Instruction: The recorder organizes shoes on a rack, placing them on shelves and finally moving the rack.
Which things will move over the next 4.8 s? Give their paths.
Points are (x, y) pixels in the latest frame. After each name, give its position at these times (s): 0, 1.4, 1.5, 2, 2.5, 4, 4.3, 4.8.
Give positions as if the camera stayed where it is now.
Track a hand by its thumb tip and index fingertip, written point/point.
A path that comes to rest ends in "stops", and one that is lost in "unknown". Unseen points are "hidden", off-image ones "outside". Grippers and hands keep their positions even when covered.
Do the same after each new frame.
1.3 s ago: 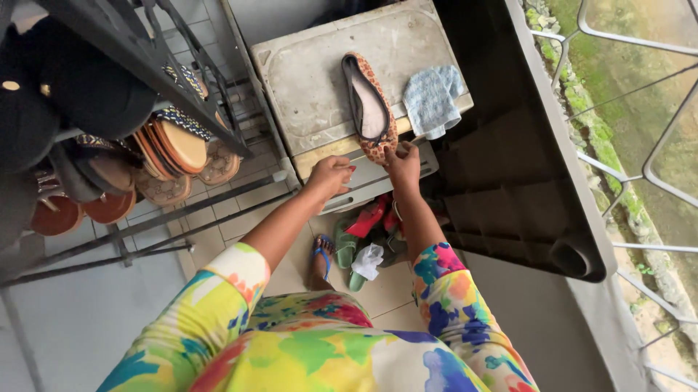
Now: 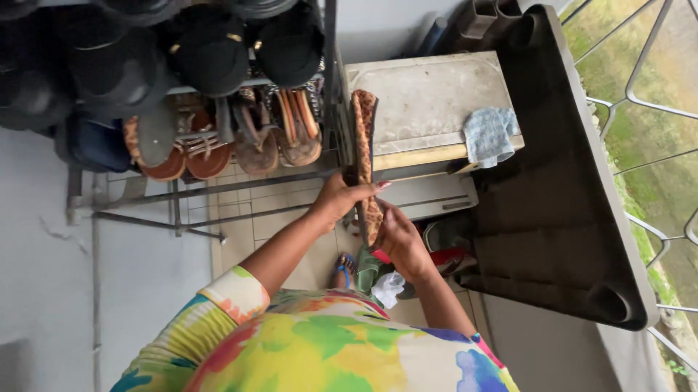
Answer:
leopard-print flat shoe: (366, 163) (242, 235) (235, 228) (176, 208) (148, 174) (149, 144) (147, 143) (175, 156)
leopard-print flat shoe: (149, 135) (149, 135) (149, 135) (139, 135) (148, 134) (132, 147) (129, 147) (154, 161)
left hand: (384, 187)/(370, 185) (188, 193)/(208, 184) (171, 190)/(184, 179) (155, 181)/(140, 173) (155, 166)/(148, 157) (152, 159)/(137, 141) (154, 159)/(135, 140) (155, 169)/(143, 148)
right hand: (391, 210)/(370, 198) (269, 291)/(273, 263) (266, 286)/(270, 258) (229, 261)/(238, 249) (194, 220)/(200, 202) (163, 161)/(168, 127) (159, 166)/(163, 130) (175, 180)/(184, 139)

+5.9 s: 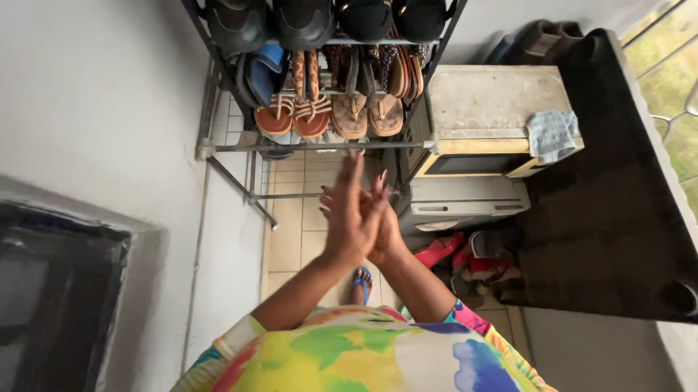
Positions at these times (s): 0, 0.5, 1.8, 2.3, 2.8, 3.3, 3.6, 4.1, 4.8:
leopard-print flat shoe: (313, 74) (313, 74) (313, 74) (313, 74) (313, 74) (313, 74) (313, 74) (345, 89) (352, 94)
leopard-print flat shoe: (300, 74) (300, 74) (300, 74) (300, 74) (300, 74) (300, 74) (300, 74) (331, 88) (338, 91)
black tiered shoe rack: (330, 44) (330, 44) (330, 44) (330, 44) (330, 44) (330, 44) outside stops
left hand: (384, 194)/(359, 156) (335, 259)/(334, 228) (325, 233)/(318, 210) (260, 112)/(264, 104) outside outside outside outside outside
right hand: (379, 181)/(338, 182) (374, 246)/(317, 242) (438, 224)/(399, 218) (548, 102)/(499, 111) outside outside outside outside outside

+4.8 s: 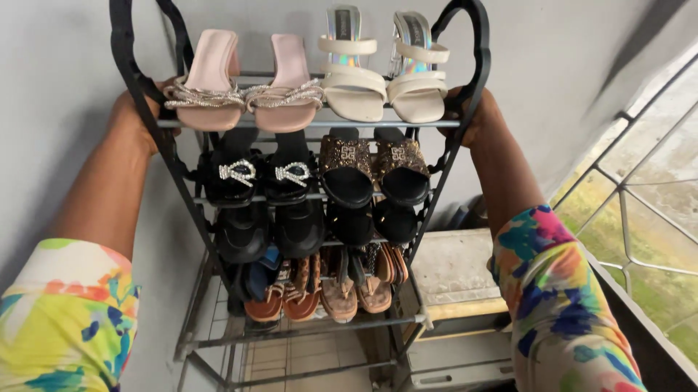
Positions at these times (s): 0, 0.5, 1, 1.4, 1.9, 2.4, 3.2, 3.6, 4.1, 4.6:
leopard-print flat shoe: (315, 271) (311, 280) (317, 304) (309, 317) (296, 324) (286, 329) hidden hidden hidden hidden
leopard-print flat shoe: (302, 271) (297, 280) (301, 304) (294, 316) (281, 323) (270, 327) hidden hidden hidden hidden
black tiered shoe rack: (316, 191) (314, 199) (320, 215) (318, 228) (316, 236) (305, 251) (338, 308) (388, 384) outside outside
left hand: (167, 73)/(176, 86) (149, 71)/(170, 78) (150, 71)/(159, 91) (143, 89)/(161, 100) (146, 101)/(160, 113) (152, 125)/(164, 131) (241, 214)/(249, 219) (304, 269)/(312, 277) (364, 338)/(366, 348) outside
right hand: (452, 87)/(453, 96) (463, 86)/(463, 95) (480, 85)/(479, 95) (477, 104)/(474, 115) (470, 107)/(472, 117) (454, 122)/(454, 135) (467, 228)/(455, 227) (545, 361)/(528, 343) outside outside

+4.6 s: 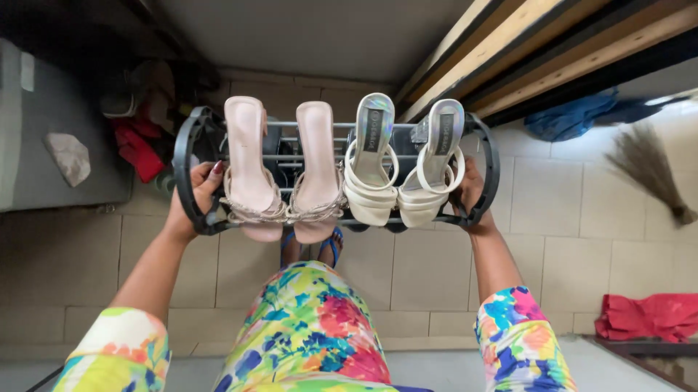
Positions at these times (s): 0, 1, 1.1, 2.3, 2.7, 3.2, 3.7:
black tiered shoe rack: (336, 174) (328, 115) (331, 115) (378, 129) (373, 128) (368, 126) (364, 122)
left hand: (220, 168)/(231, 175) (236, 109)/(243, 113) (239, 112)/(244, 115) (303, 117)/(298, 92) (295, 122)/(289, 98) (294, 130)/(281, 109) (277, 165)/(276, 154)
right hand: (451, 171)/(446, 156) (431, 98)/(422, 96) (428, 100)/(421, 95) (460, 152)/(469, 121) (462, 146)/(464, 114) (451, 144)/(460, 112) (418, 148)/(432, 128)

